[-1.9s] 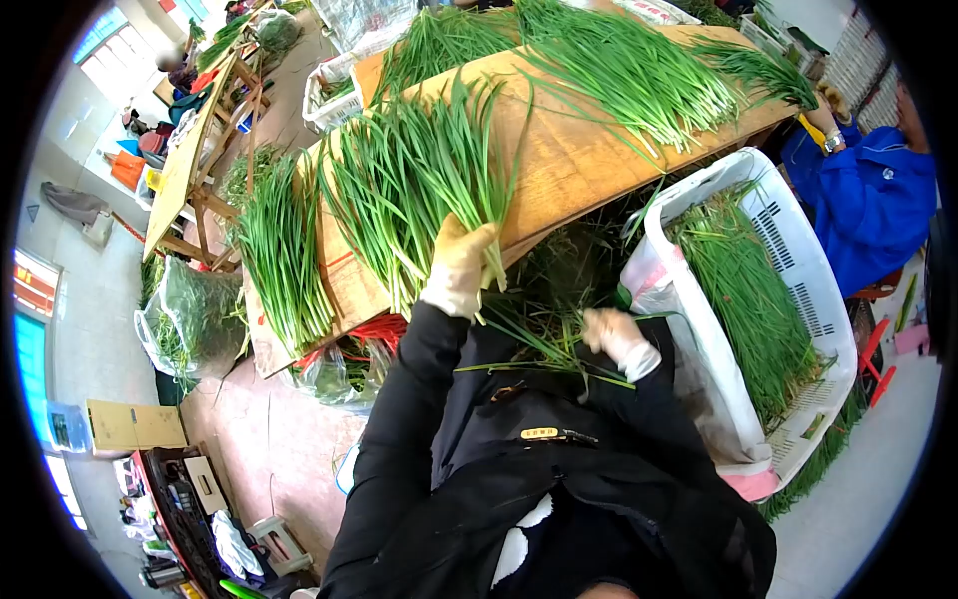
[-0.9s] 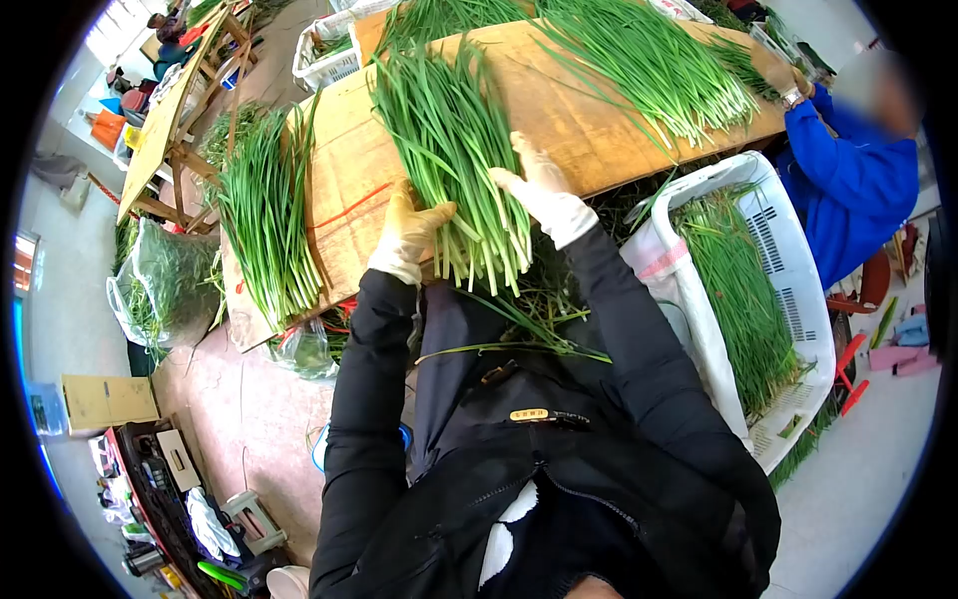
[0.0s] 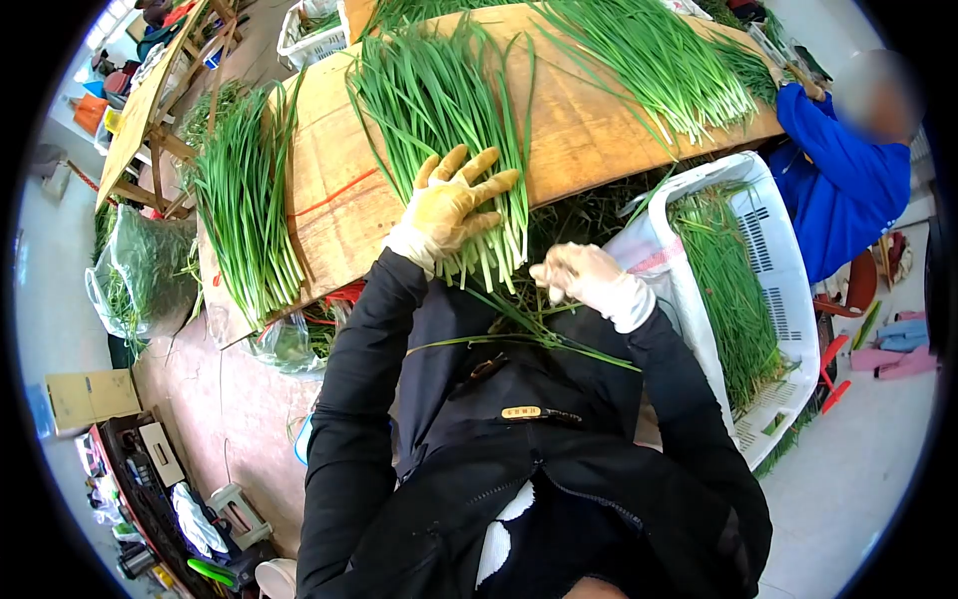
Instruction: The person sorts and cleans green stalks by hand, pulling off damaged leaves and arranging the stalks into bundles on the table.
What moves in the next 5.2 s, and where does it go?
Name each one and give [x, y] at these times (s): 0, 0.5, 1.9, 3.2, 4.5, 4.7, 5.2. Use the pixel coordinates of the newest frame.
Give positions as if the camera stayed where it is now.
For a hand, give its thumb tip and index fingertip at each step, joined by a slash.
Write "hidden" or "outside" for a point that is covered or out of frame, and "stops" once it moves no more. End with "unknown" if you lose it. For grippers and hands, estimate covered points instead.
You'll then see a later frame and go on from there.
bunch of green stalks: [446, 135] [442, 141] outside [488, 45] [480, 158] [478, 167] [485, 170]
left hand: [493, 217]/[512, 177] [395, 193]/[362, 182] [539, 85]/outside [540, 3]/outside [498, 261]/[511, 251] [491, 254]/[518, 254] [487, 253]/[514, 252]
right hand: [533, 274]/[556, 284] [551, 126]/[546, 133] [484, 116]/[486, 28] [488, 194]/[478, 140] [503, 246]/[486, 241] [507, 231]/[501, 248] [514, 274]/[531, 261]

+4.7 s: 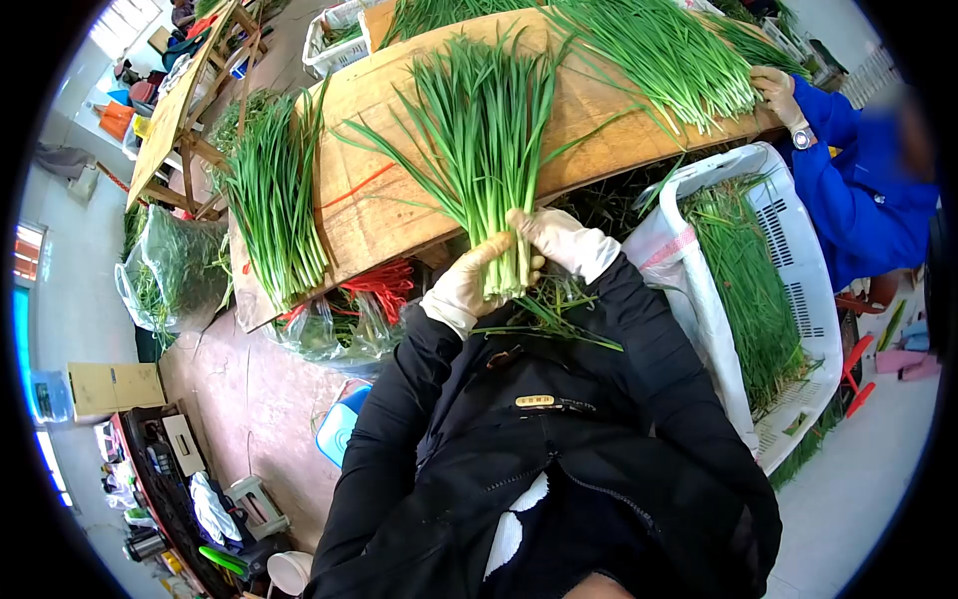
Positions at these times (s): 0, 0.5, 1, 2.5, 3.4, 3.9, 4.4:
bunch of green stalks: [486, 157] [492, 159] [493, 160] [493, 165] [474, 152] [451, 164] [513, 146]
left hand: [499, 236]/[526, 238] [496, 237]/[523, 237] [508, 248]/[531, 245] [512, 257]/[544, 236] [517, 257]/[533, 251] [493, 285]/[532, 266] [503, 328]/[549, 306]
right hand: [514, 215]/[513, 236] [521, 255]/[538, 243] [532, 275]/[535, 281] [778, 297]/[767, 311] [470, 288]/[482, 274] [490, 281]/[438, 260] [555, 198]/[480, 148]

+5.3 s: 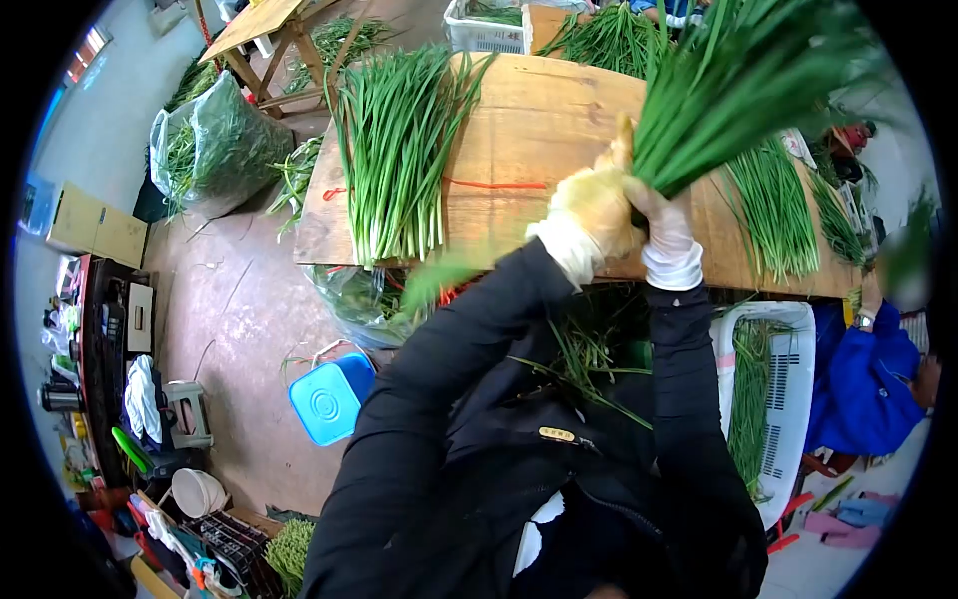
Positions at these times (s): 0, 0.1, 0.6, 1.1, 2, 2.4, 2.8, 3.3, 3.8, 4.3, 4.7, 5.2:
bunch of green stalks: [704, 112] [653, 93] [472, 139] [470, 122] [468, 142] [465, 137] [481, 137] [465, 135] [469, 144] stops
red tying string: [482, 186] [482, 186] [482, 186] [482, 186] [508, 203] [514, 203] [519, 203] [499, 204] [525, 211] stops
left hand: [640, 227]/[615, 117] [610, 217]/[573, 103] [417, 180]/[416, 146] [476, 216]/[491, 190] [488, 215]/[495, 195] [492, 210]/[504, 164] [492, 226]/[500, 175] [472, 214]/[481, 186] [415, 222]/[399, 162] [370, 225]/[370, 208] [366, 225]/[363, 192] [381, 241]/[364, 187]
right hand: [626, 183]/[639, 141] [592, 147]/[592, 119] [473, 143]/[449, 145] [451, 128]/[447, 146] [512, 214]/[512, 207] [510, 205]/[514, 188] [514, 212]/[510, 192] [508, 207]/[513, 203] [512, 177]/[502, 153] [412, 215]/[401, 204] [409, 219]/[401, 207] [424, 236]/[404, 218]

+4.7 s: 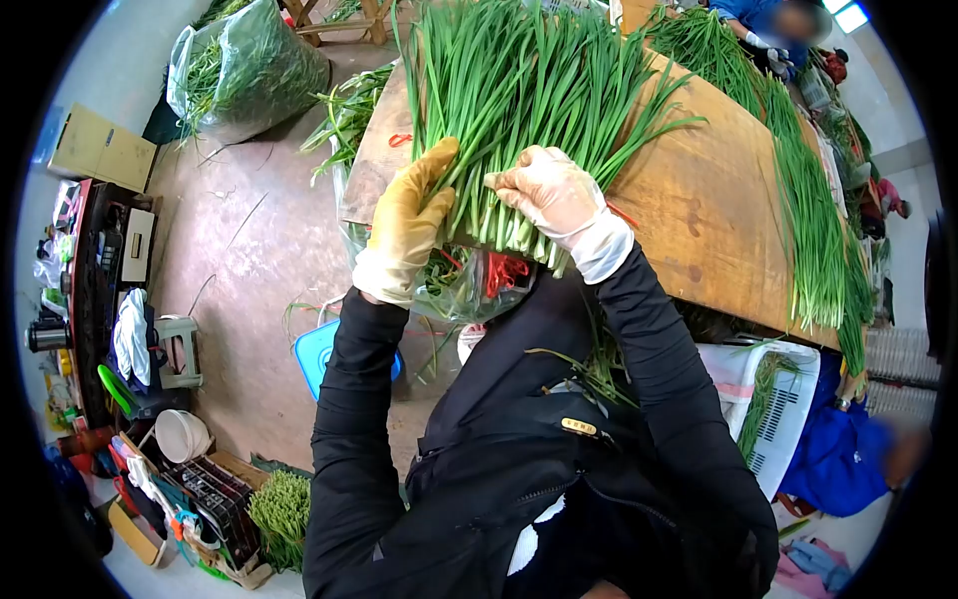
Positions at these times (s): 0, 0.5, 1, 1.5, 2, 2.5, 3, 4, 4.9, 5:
left hand: [448, 193]/[450, 152] [468, 217]/[462, 148] [482, 235]/[497, 195] [484, 249]/[492, 199] [489, 205]/[497, 188] [493, 187]/[496, 170] [463, 309]/[465, 293] [610, 363]/[620, 348] [737, 330]/[728, 310] [740, 317]/[732, 301]
right hand: [504, 197]/[495, 180] [512, 217]/[494, 192] [511, 218]/[502, 195] [514, 210]/[503, 183] [506, 210]/[490, 161] [508, 210]/[503, 187] [516, 241]/[500, 220] [698, 385]/[701, 373] [803, 277]/[821, 284] [791, 278]/[821, 276]

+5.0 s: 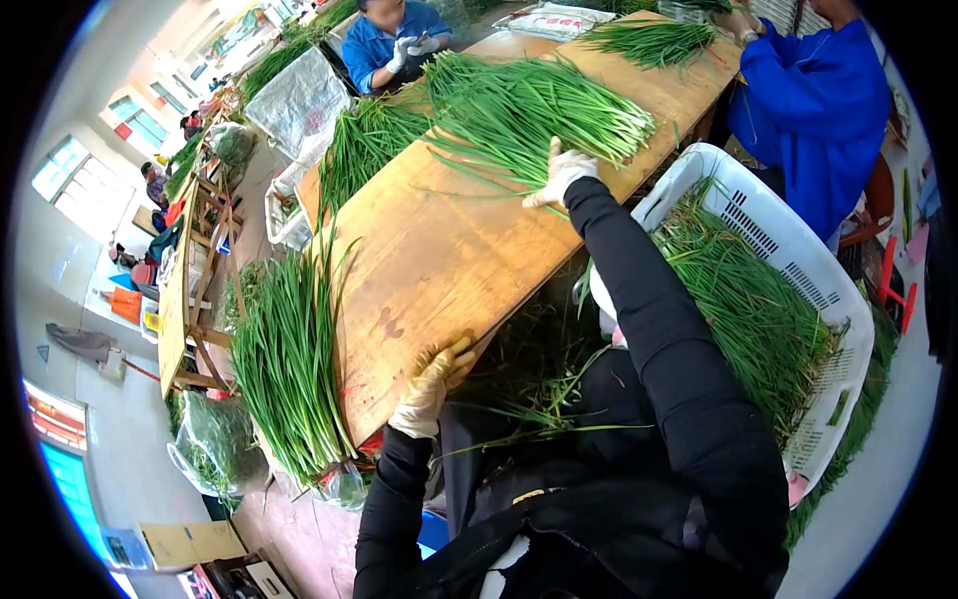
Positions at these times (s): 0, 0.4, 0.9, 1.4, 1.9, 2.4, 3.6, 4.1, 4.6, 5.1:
bunch of green stalks: [516, 135] [438, 218] [426, 254] [403, 268] [326, 172] [377, 196] [432, 279] stops
left hand: [451, 353]/[458, 336] [416, 288]/[426, 280] [421, 299]/[424, 293] [418, 329]/[424, 313] [326, 267]/[290, 215] [400, 302]/[401, 278] [422, 400]/[454, 378] [420, 404]/[453, 386] [419, 402]/[444, 383] [432, 429]/[443, 433]
right hand: [528, 202]/[561, 139] [451, 297]/[468, 243] [423, 257]/[458, 258] [414, 368]/[406, 327] [331, 314]/[329, 168] [403, 311]/[397, 298] [389, 265]/[387, 258] [370, 245]/[375, 240] [457, 396]/[433, 372] [460, 274]/[478, 273]

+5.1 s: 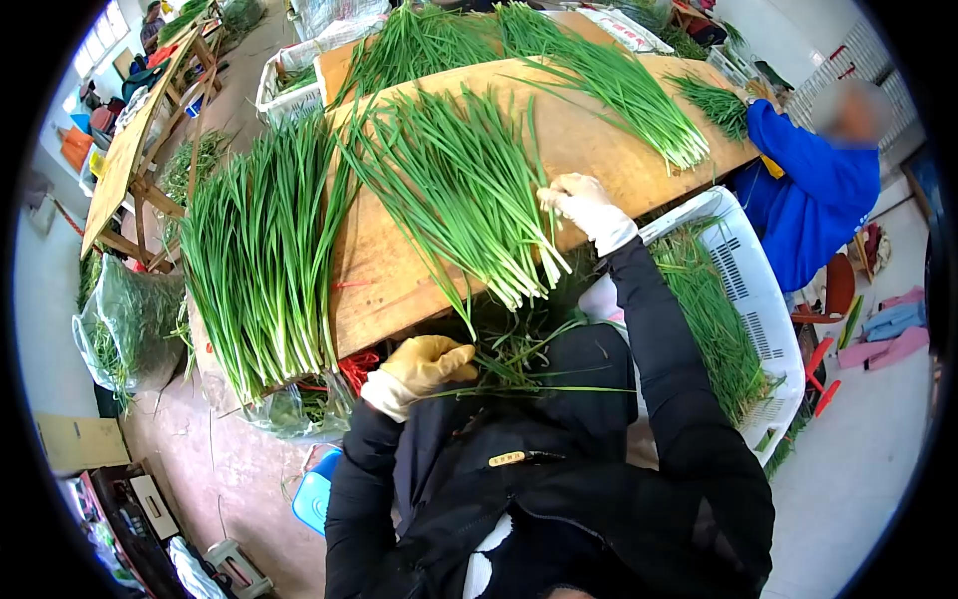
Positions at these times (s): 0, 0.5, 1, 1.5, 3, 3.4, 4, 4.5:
left hand: [468, 351]/[469, 360] [519, 236]/[536, 206] [495, 226]/[524, 194] [495, 232]/[520, 209] [462, 248]/[477, 201] [469, 268]/[474, 250] [454, 279]/[457, 219] [465, 276]/[470, 247]
right hand: [540, 197]/[550, 204] [583, 253]/[570, 249] [541, 270]/[531, 257] [587, 380]/[590, 372] [596, 268]/[593, 279] [559, 339]/[553, 327] [627, 426]/[628, 425] [491, 309]/[497, 308]

